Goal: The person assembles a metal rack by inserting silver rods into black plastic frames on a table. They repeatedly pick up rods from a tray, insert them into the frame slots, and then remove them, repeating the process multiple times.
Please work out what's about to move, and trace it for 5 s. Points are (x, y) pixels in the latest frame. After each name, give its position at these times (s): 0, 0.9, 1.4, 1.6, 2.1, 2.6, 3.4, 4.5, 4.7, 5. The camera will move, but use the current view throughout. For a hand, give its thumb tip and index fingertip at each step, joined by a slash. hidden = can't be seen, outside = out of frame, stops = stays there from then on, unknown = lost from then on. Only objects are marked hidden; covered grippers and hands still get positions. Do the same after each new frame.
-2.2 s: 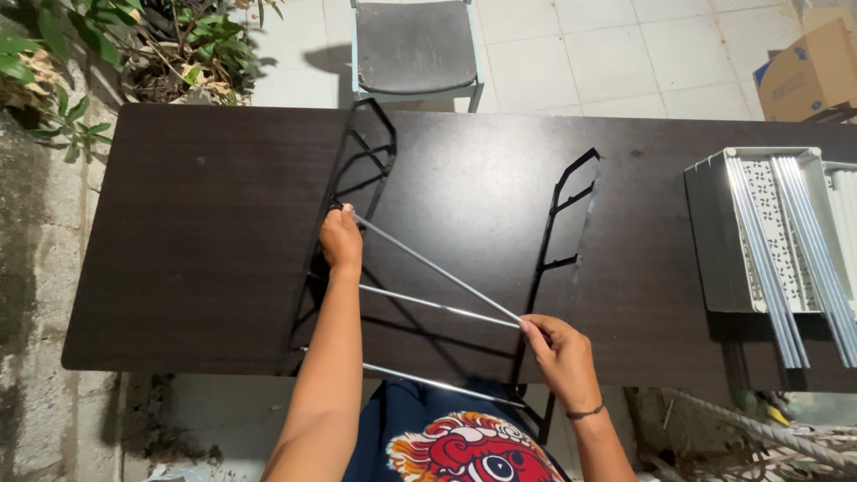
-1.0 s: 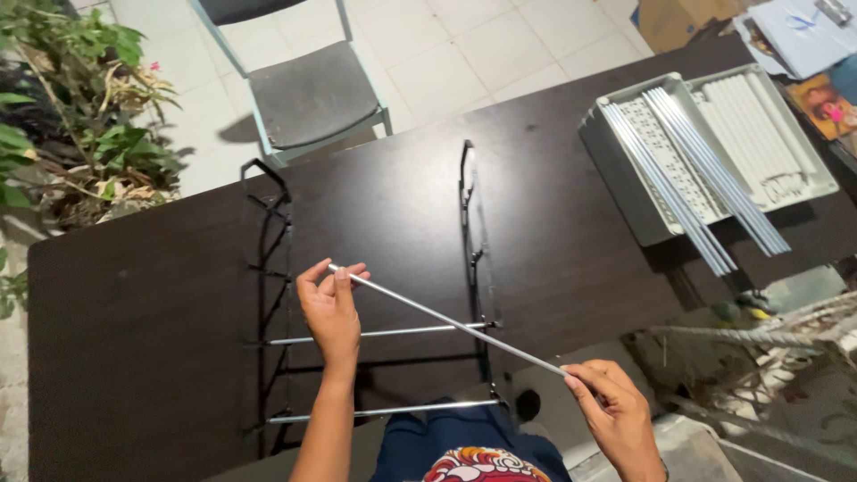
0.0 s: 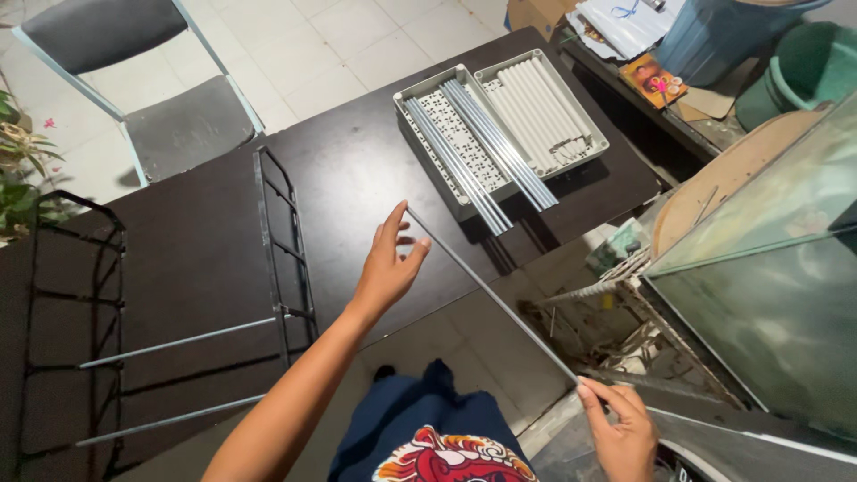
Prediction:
silver metal rod: (494, 297) (491, 210) (478, 180) (475, 180) (474, 180) hidden hidden hidden hidden hidden
silver metal rod: (181, 341) (181, 341) (181, 341) (181, 341) (181, 341) (181, 341) (181, 341) (201, 349) (212, 350) (212, 353)
black plastic side frame: (288, 274) (288, 274) (288, 274) (288, 274) (288, 274) (288, 274) (288, 274) (292, 285) (288, 290) (296, 292)
left hand: (427, 243)/(401, 203) (477, 173)/(456, 148) (474, 167)/(457, 144) (472, 168)/(454, 144) (469, 162)/(450, 138) (463, 252)/(453, 223) (323, 401)/(329, 385) (299, 329)/(302, 325) (304, 330)/(308, 331) (308, 332)/(308, 331)
right hand: (581, 390)/(588, 377) (531, 257)/(534, 254) (518, 226)/(520, 225) (515, 225)/(516, 220) (512, 226)/(512, 215) (511, 270)/(518, 249) (401, 378)/(398, 359) (301, 333)/(291, 319) (292, 341)/(284, 326) (293, 338)/(291, 322)

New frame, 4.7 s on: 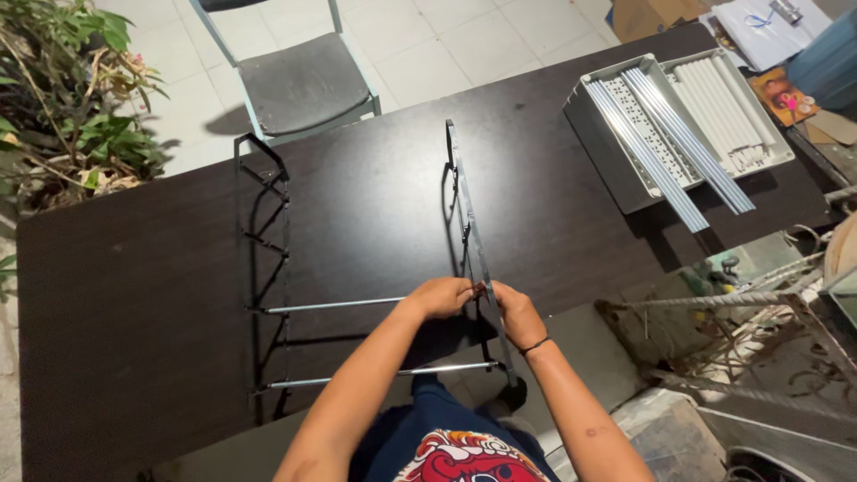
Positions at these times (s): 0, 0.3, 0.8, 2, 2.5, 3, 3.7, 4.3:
silver metal rod: (372, 301) (372, 305) (372, 313) (366, 314) (367, 319) (354, 311) (367, 325) (366, 327)
left hand: (471, 294)/(468, 296) (473, 296)/(468, 295) (479, 307)/(474, 304) (473, 300)/(470, 299) (473, 305)/(474, 294) (461, 288)/(447, 290) (464, 326)/(464, 317) (466, 329)/(465, 316)

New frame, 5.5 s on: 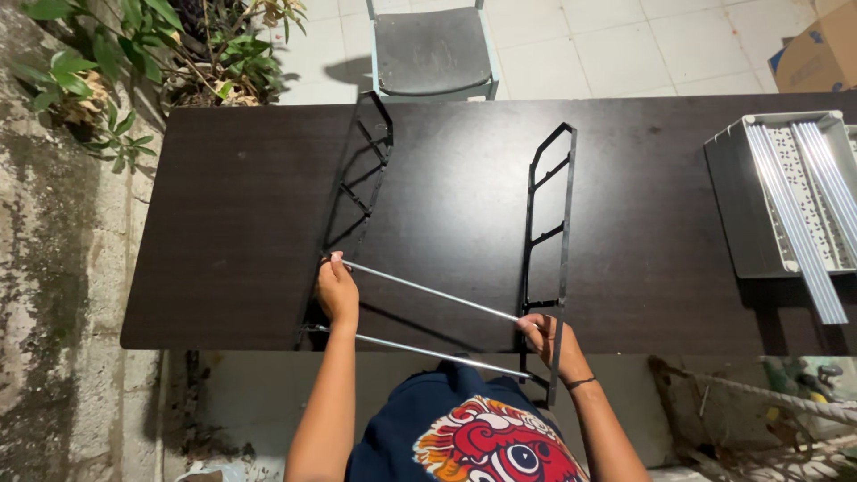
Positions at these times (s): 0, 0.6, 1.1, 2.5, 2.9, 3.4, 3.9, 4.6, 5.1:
silver metal rod: (431, 291) (434, 295) (468, 304) (718, 426) (766, 419) (771, 342) (802, 267) (770, 237) (778, 234)
black plastic side frame: (344, 221) (350, 219) (342, 213) (387, 198) stops
left hand: (335, 256)/(341, 254) (335, 255)/(341, 256) (342, 262)/(323, 266) (676, 328)/(677, 301) (738, 313)/(723, 298) (776, 246)/(746, 210) (787, 201)/(773, 168) (766, 187)/(751, 157) (773, 185)/(760, 157)
right hand: (521, 324)/(523, 332) (525, 329)/(525, 338) (567, 341)/(562, 335) outside outside (780, 453)/(791, 440) (825, 336)/(834, 326) (798, 303)/(799, 295) (804, 298)/(805, 291)

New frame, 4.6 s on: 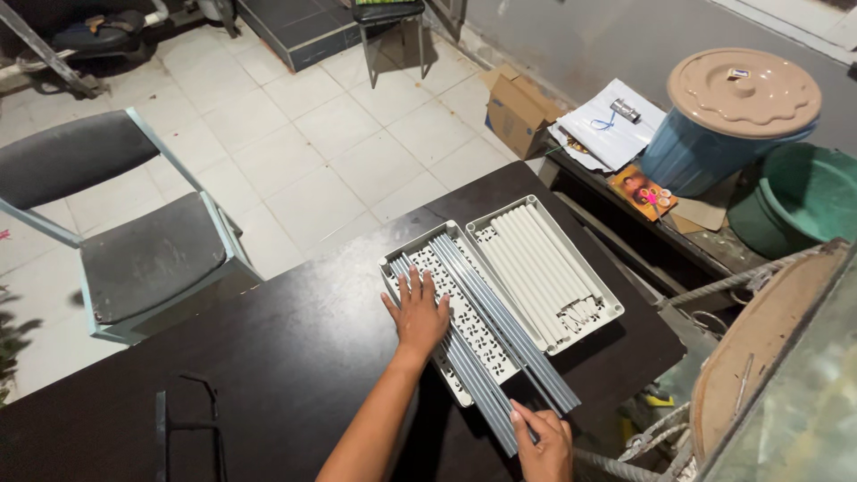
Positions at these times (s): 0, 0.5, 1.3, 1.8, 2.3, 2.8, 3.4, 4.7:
black plastic side frame: (188, 435) (188, 435) (188, 435) (188, 435) (188, 435) (188, 435) (188, 435) outside
left hand: (447, 299)/(425, 273) (448, 298)/(430, 272) (431, 357)/(411, 326) outside outside outside outside outside
right hand: (512, 417)/(514, 403) (506, 419)/(509, 404) (525, 466)/(532, 446) outside outside outside outside outside

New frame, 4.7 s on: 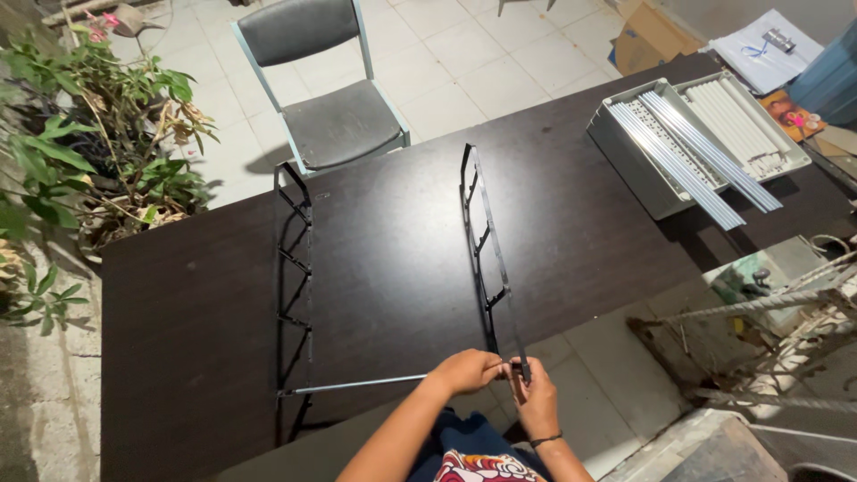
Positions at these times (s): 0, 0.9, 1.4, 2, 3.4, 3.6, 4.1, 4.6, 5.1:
silver metal rod: (399, 379) (393, 373) (389, 382) (381, 381) (387, 388) (390, 397) (372, 396) (385, 379) (443, 325)
black plastic side frame: (293, 295) (293, 295) (293, 295) (293, 295) (273, 299) (284, 297) (274, 288) (273, 283) (347, 281)
black plastic side frame: (490, 261) (478, 251) (472, 248) (463, 253) (453, 248) stops
left hand: (504, 368)/(497, 373) (492, 355)/(485, 358) (488, 354)/(481, 353) (470, 365)/(473, 356) (288, 413)/(266, 422) (283, 400)/(286, 394) (276, 391)/(288, 387) (277, 383)/(296, 377) (355, 365)/(370, 367)
right hand: (507, 367)/(515, 363) (507, 358)/(507, 345) (502, 354)/(501, 342) (510, 328)/(510, 330) (482, 371)/(481, 372) (483, 386)/(479, 381) (444, 390)/(463, 402) (465, 390)/(475, 401) (498, 394)/(493, 388)

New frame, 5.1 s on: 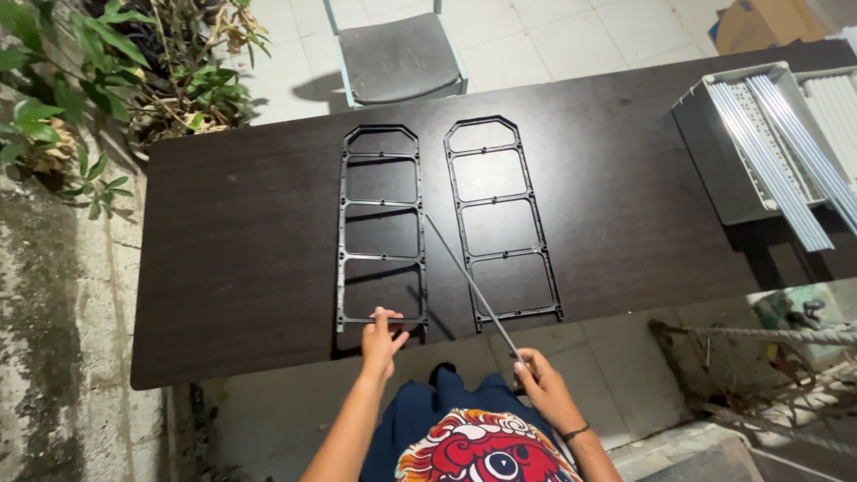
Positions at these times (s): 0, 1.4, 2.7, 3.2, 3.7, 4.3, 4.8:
silver metal rod: (475, 289) (536, 328) outside outside outside outside hidden
black plastic side frame: (382, 228) (387, 208) stops
left hand: (379, 310)/(393, 315) (455, 271)/(452, 265) (789, 168)/(768, 133) (761, 155)/(748, 131) (763, 149)/(748, 125) (736, 212)/(700, 192) (731, 225)/(696, 212)
right hand: (518, 367)/(513, 360) (570, 397)/(571, 391) (856, 251)/outside (841, 229)/(844, 206) (847, 258)/outside (832, 247)/(820, 233) (813, 239)/(804, 228)

